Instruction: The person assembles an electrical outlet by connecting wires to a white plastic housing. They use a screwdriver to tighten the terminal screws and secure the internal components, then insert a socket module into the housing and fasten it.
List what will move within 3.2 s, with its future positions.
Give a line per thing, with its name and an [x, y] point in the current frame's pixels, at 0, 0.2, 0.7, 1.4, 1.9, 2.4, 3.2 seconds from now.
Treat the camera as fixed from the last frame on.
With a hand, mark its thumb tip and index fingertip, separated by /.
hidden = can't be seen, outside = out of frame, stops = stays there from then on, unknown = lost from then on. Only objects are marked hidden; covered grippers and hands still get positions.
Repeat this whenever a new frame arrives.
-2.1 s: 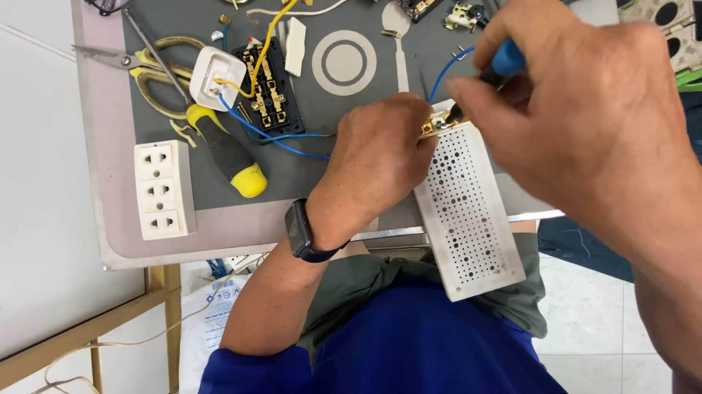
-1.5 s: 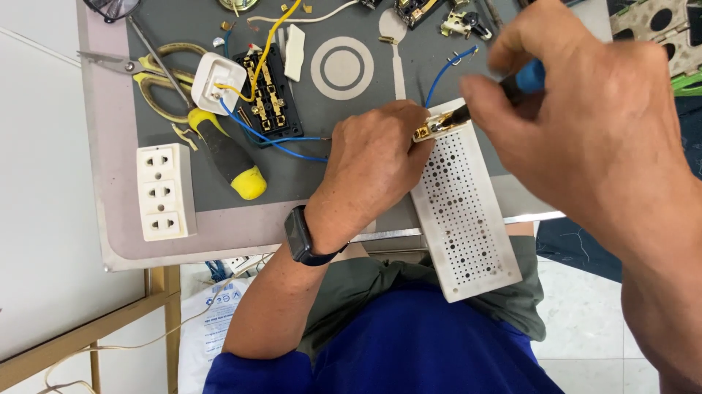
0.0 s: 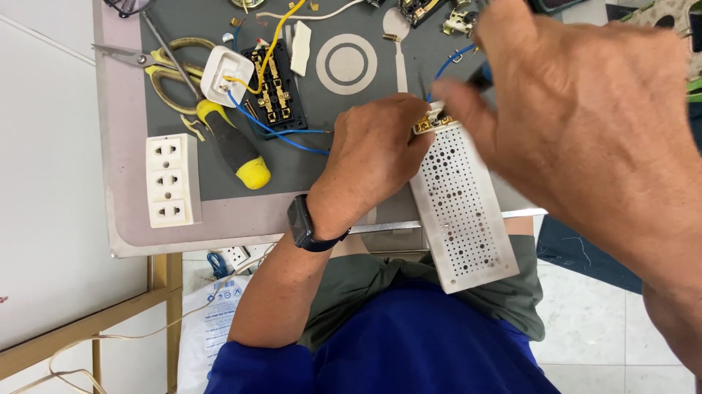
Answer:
black screwdriver with blue cap: [472, 85] [480, 96] [467, 95] [472, 96] [482, 91] [474, 95] [465, 103]
left hand: [422, 136]/[405, 138] [418, 134]/[402, 140] [418, 133]/[402, 137] [439, 131]/[442, 108] [433, 131]/[440, 110] [434, 130]/[439, 115] [431, 131]/[432, 119]
right hand: [442, 80]/[522, 48] [465, 60]/[538, 96] [456, 84]/[489, 59] [480, 79]/[512, 75] [476, 54]/[546, 93] [468, 89]/[509, 75] [471, 68]/[523, 90]

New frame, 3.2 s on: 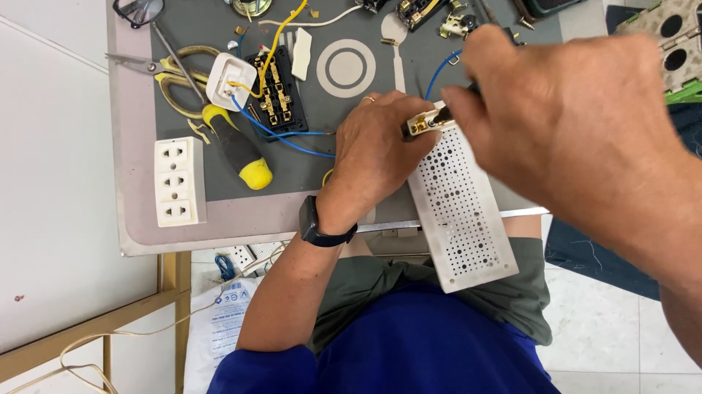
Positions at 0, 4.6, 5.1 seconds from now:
black screwdriver with blue cap: [458, 103] [458, 85] [455, 86]
left hand: [429, 131]/[430, 120] [418, 132]/[383, 134] [424, 133]/[393, 142]
right hand: [464, 68]/[514, 89] [522, 61]/[506, 94] unknown

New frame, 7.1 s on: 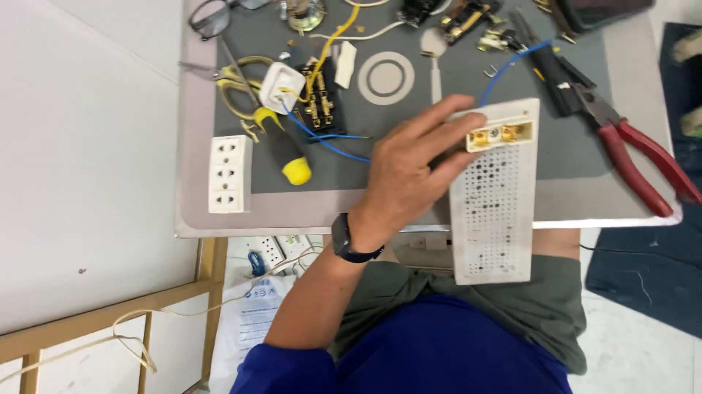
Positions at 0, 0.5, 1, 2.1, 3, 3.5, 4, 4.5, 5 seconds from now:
white perforated board with fuse holder: [495, 193] [480, 189] [461, 170] [467, 165] [467, 165] [467, 165] [463, 165] [463, 161] [463, 157]
black screwdriver with blue cap: hidden hidden [592, 239] [529, 131] stops
white switch with blue and yellow wires: [282, 88] [282, 88] [282, 88] [235, 40] [330, 82] [349, 152] hidden hidden hidden
left hand: [470, 148]/[478, 121] [442, 136]/[448, 104] [426, 151]/[431, 117] [238, 67]/outside [339, 84]/[334, 48] [462, 172]/[462, 135] [435, 103]/[430, 119] [463, 115]/[449, 128] [460, 107]/[449, 128]

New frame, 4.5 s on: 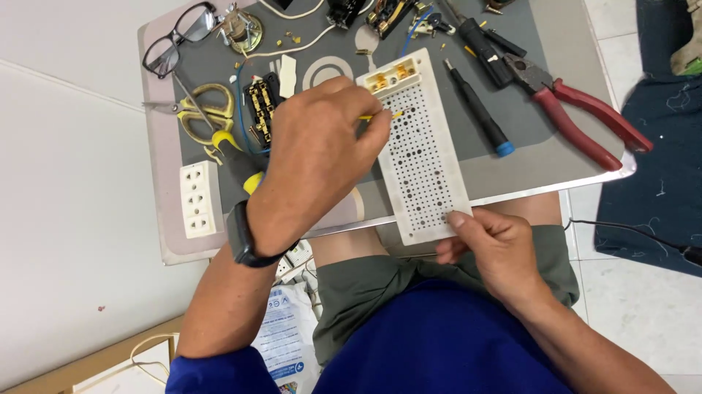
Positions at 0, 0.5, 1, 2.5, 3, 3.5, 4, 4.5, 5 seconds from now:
white perforated board with fuse holder: [416, 149] [413, 145] [415, 146] [420, 170] [425, 173] [420, 173] [428, 173] [428, 167] [438, 173]
white switch with blue and yellow wires: hidden hidden hidden [347, 144] [360, 139] [349, 114] [371, 84] [401, 108] [412, 110]
left hand: [379, 110]/[370, 125] [366, 105]/[361, 126] [365, 115]/[359, 134] [359, 159]/[327, 97] [368, 159]/[387, 107] [352, 105]/[349, 68] [356, 104]/[387, 77] [406, 130]/[422, 125] [418, 132]/[409, 69]
right hand: [452, 216]/[439, 222] [448, 223]/[440, 229] [449, 225]/[443, 235] [451, 218]/[449, 219] [450, 220]/[450, 190] [448, 217]/[452, 167] [459, 216]/[460, 168] [461, 230]/[474, 173] [469, 206]/[466, 167]

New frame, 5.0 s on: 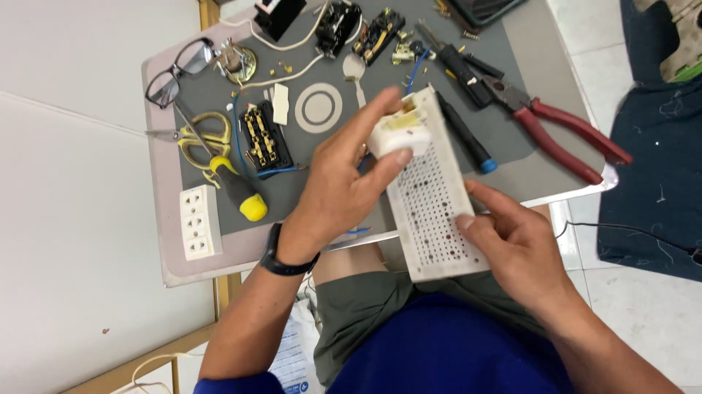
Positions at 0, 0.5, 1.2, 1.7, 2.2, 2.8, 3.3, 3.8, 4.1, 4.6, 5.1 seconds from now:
white perforated board with fuse holder: [431, 187] [429, 182] [429, 182] [429, 182] [429, 182] [429, 182] [422, 181] [425, 180] [410, 167] [417, 157] [514, 115]
white switch with blue and yellow wires: [399, 130] [428, 134] [493, 112] [494, 114] [489, 115] [490, 116] [459, 129] [465, 120] [466, 99] [451, 91] [502, 63]
left hand: [405, 152]/[394, 92] [432, 161]/[429, 110] [385, 149]/[392, 136] [384, 148]/[388, 167] [396, 128]/[374, 144] [383, 138]/[402, 153] [406, 155]/[395, 134] [406, 158]/[395, 114] [367, 115]/[386, 88] [389, 125]/[395, 115] [361, 164]/[357, 177]
right hand: [462, 220]/[458, 181] [430, 152]/[425, 94] [480, 120]/[486, 74] [480, 120]/[490, 79] [479, 124]/[487, 85] [480, 125]/[486, 84] [466, 132]/[471, 93] [473, 124]/[482, 79] [457, 110]/[456, 62] [414, 106]/[430, 67] [497, 95]/[463, 62]

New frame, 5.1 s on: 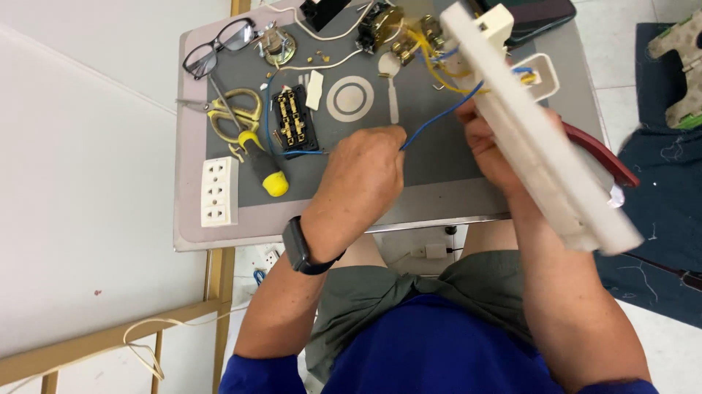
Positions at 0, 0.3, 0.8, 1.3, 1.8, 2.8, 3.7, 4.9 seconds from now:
white perforated board with fuse holder: [535, 129] [485, 161] [459, 183] [427, 158] [458, 168] [435, 164] [468, 197] [458, 177]
white switch with blue and yellow wires: [533, 79] [516, 87] [510, 95] [493, 117] [495, 118] [439, 139] [469, 169] [459, 160]
left hand: [389, 154]/[385, 166] [439, 134]/[429, 109] [440, 151]/[434, 122] [420, 142]/[407, 146] [437, 128]/[442, 137] [425, 161]/[419, 122] [457, 192]/[449, 149] [269, 126]/[256, 139]
right hand: [524, 107]/[496, 74] [470, 105]/[475, 72] [460, 124]/[490, 58] [440, 170]/[469, 88] [473, 153]/[466, 124] [449, 157]/[458, 109] [485, 180]/[479, 144] [466, 167]/[466, 129]

